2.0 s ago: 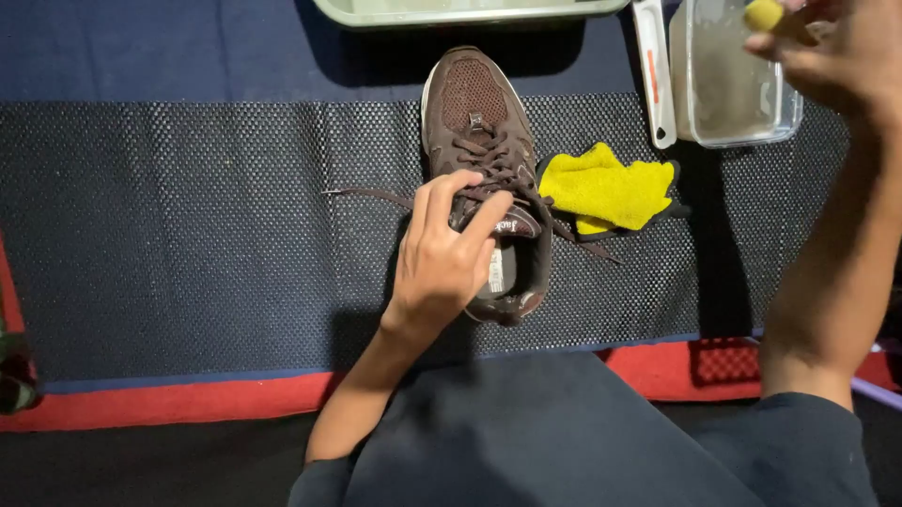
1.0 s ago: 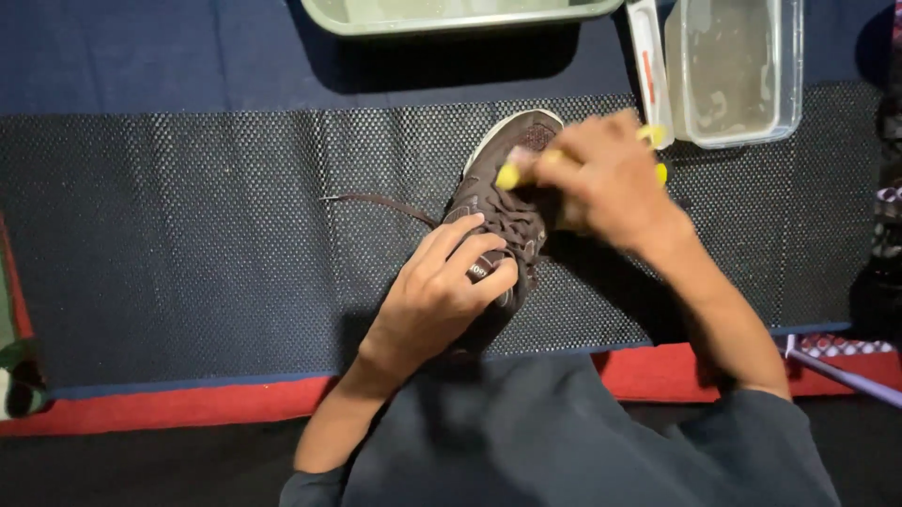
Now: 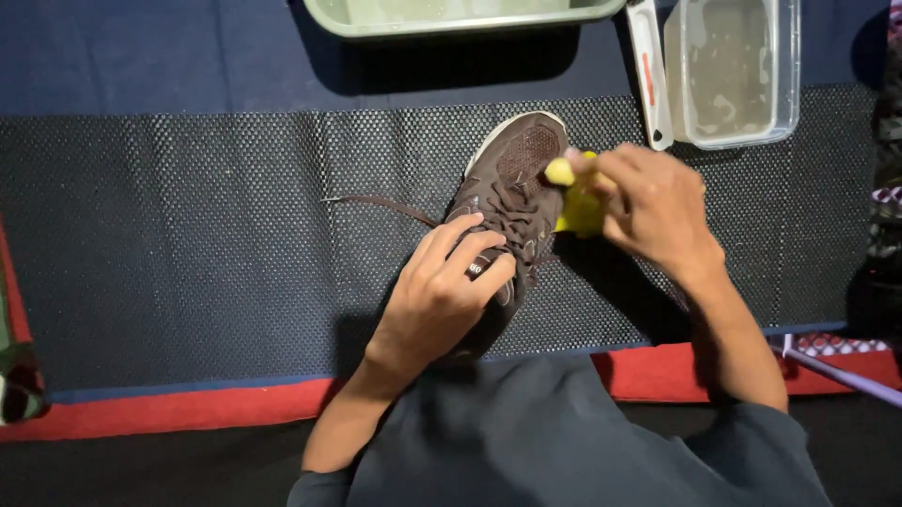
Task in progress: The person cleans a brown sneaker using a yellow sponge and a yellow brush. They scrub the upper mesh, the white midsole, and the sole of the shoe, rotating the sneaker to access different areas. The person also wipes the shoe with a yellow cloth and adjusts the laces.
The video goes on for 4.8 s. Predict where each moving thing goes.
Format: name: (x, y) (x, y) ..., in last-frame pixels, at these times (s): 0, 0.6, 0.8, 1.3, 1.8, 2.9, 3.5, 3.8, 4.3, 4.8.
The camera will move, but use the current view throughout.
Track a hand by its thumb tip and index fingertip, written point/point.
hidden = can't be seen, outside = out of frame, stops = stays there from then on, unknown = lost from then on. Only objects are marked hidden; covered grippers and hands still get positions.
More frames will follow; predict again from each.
yellow brush: (592, 173) (572, 176) (561, 174) (567, 143) (575, 170) (582, 149) (570, 149) (552, 158) (567, 205) (594, 173)
left hand: (495, 244)/(500, 265) (493, 244)/(499, 263) (496, 244)/(501, 262) (494, 245)/(500, 263) (490, 245)/(502, 259) (475, 248)/(496, 262) (473, 247)/(500, 262) stops
right hand: (604, 186)/(599, 181) (589, 192)/(560, 186) (567, 186)/(553, 182) (568, 153)/(560, 146) (588, 174)/(572, 181) (600, 163)/(559, 144) (549, 145)/(539, 139) (545, 159)/(528, 149) (536, 201)/(531, 192) (576, 180)/(582, 174)

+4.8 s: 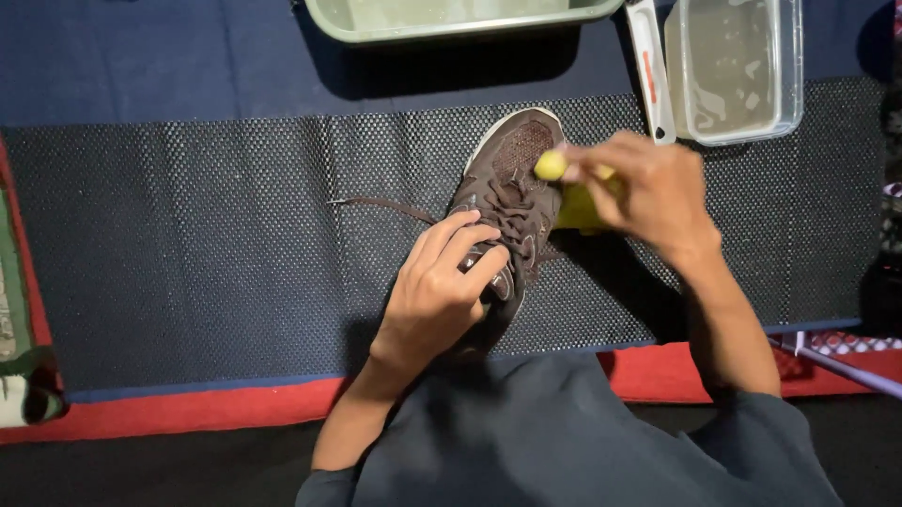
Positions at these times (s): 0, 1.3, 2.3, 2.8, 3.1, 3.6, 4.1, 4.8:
yellow brush: (595, 172) (559, 162) (606, 162) (568, 179) (565, 153) (543, 144) (527, 181) (596, 175)
right hand: (577, 179)/(583, 173) (528, 165)/(531, 159) (582, 171)/(582, 159) (542, 189)/(539, 183) (534, 157)/(529, 150) (516, 144)/(512, 138) (501, 185)/(505, 184) (573, 186)/(574, 175)

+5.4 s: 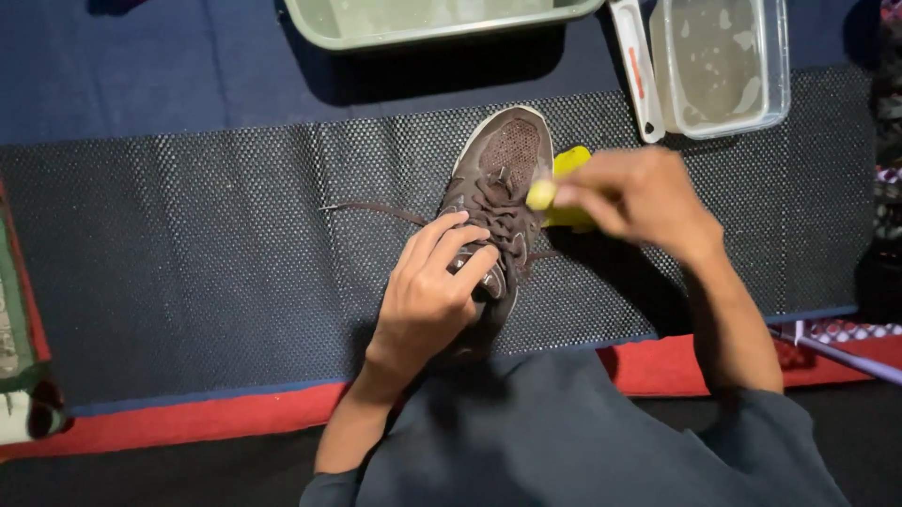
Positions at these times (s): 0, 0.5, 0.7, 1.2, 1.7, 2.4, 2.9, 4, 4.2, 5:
yellow brush: (578, 193) (582, 185) (594, 166) (601, 159) (599, 141) (547, 158) (672, 185) (731, 215) stops
yellow cloth with dark backing: (571, 208) (571, 208) (571, 208) (571, 208) (571, 208) (571, 208) (571, 208) (568, 194) (578, 187) (636, 187)
left hand: (462, 247)/(492, 256) (461, 249)/(491, 258) (461, 249)/(492, 259) (458, 252)/(494, 258) (460, 253)/(492, 258) (462, 253)/(493, 258) (446, 269)/(487, 255) (455, 257)/(489, 260) stops
right hand: (563, 196)/(562, 191) (558, 190)/(562, 184) (567, 175)/(570, 165) (563, 168)/(566, 160) (558, 151)/(561, 140) (508, 161)/(499, 158) (657, 176)/(649, 156) (559, 164)/(578, 203) (585, 159)/(616, 146) (640, 175)/(648, 168)

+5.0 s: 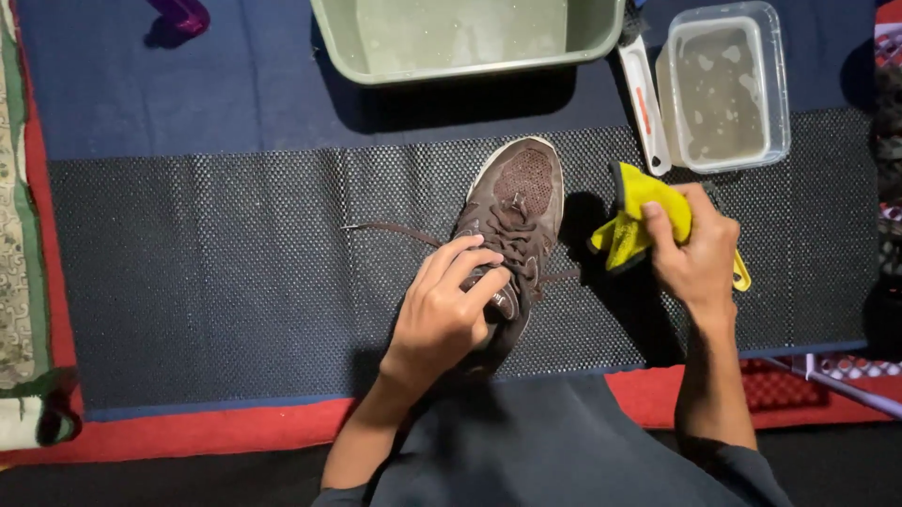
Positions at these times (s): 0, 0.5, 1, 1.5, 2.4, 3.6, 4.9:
yellow cloth with dark backing: (643, 215) (609, 211) (601, 170) (614, 192) (588, 190) (567, 176) (519, 176)
left hand: (467, 277)/(504, 279) (467, 278)/(505, 281) (469, 274)/(507, 276) (472, 269)/(507, 275) (478, 267)/(508, 271) (488, 257)/(505, 272) (496, 264)/(507, 276)
right hand: (647, 206)/(655, 199) (605, 231)/(615, 200) (569, 183)/(548, 153) (637, 181)/(625, 147) (564, 229)/(530, 205) (554, 209)/(514, 178) (539, 177)/(518, 180)

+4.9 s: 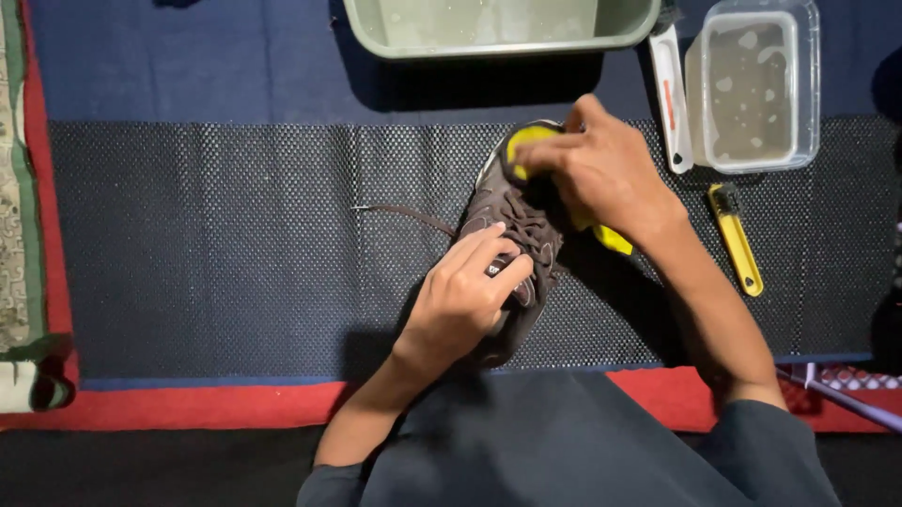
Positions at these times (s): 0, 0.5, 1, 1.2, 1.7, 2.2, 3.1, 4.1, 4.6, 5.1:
brown sneaker: (513, 225) (513, 225) (511, 220) (462, 202) (450, 213) stops
yellow cloth with dark backing: (550, 162) (546, 162) (605, 203) (669, 198) (623, 205) (628, 210) (824, 179) (619, 164) (685, 248) (658, 163)
left hand: (514, 254)/(523, 267) (509, 255)/(523, 263) (472, 261)/(514, 262) (446, 262)/(472, 238) (558, 222)/(601, 145) (606, 205)/(613, 185) (763, 118)/(781, 131) (556, 235)/(569, 209) (633, 262)/(632, 230) (594, 243)/(602, 222)
right hand: (559, 167)/(537, 169) (563, 184)/(528, 178) (620, 195)/(594, 194) (744, 199)/(749, 172) (667, 221)/(670, 190) (666, 208)/(686, 183) outside/(883, 192) (623, 252)/(626, 219) (738, 239)/(713, 236) (707, 239)/(689, 230)

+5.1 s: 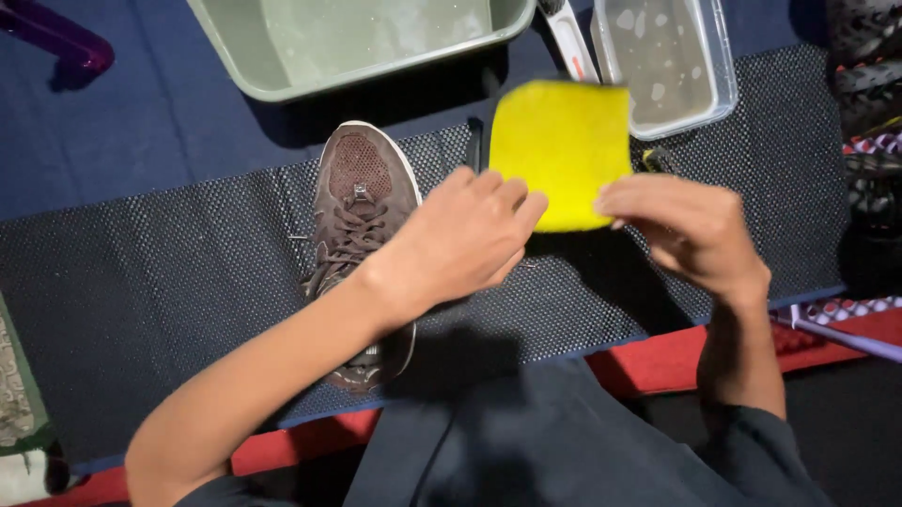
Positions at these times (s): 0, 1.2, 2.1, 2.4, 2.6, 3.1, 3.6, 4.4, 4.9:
brown sneaker: (362, 246) (354, 244) (403, 264) (398, 265) (397, 265) (400, 266) (395, 266) (388, 272) (384, 283)
yellow cloth with dark backing: (560, 152) (607, 156) (493, 210) (489, 228) (495, 199) (486, 234) (484, 218) (430, 171) (413, 196)
left hand: (516, 243)/(517, 222) (351, 302)/(376, 245) (438, 318)/(445, 313) (433, 318)/(439, 319) (431, 318)/(438, 320) (431, 318)/(439, 319) (433, 317)/(443, 316) (432, 317)/(438, 316) (433, 314)/(433, 314)
right hand: (626, 218)/(603, 214) (623, 140)/(621, 92) (514, 229)/(478, 221) (504, 245)/(481, 228) (514, 231)/(496, 210) (508, 253)/(489, 242) (496, 243)/(466, 239) (421, 196)/(419, 203) (388, 222)/(392, 229)

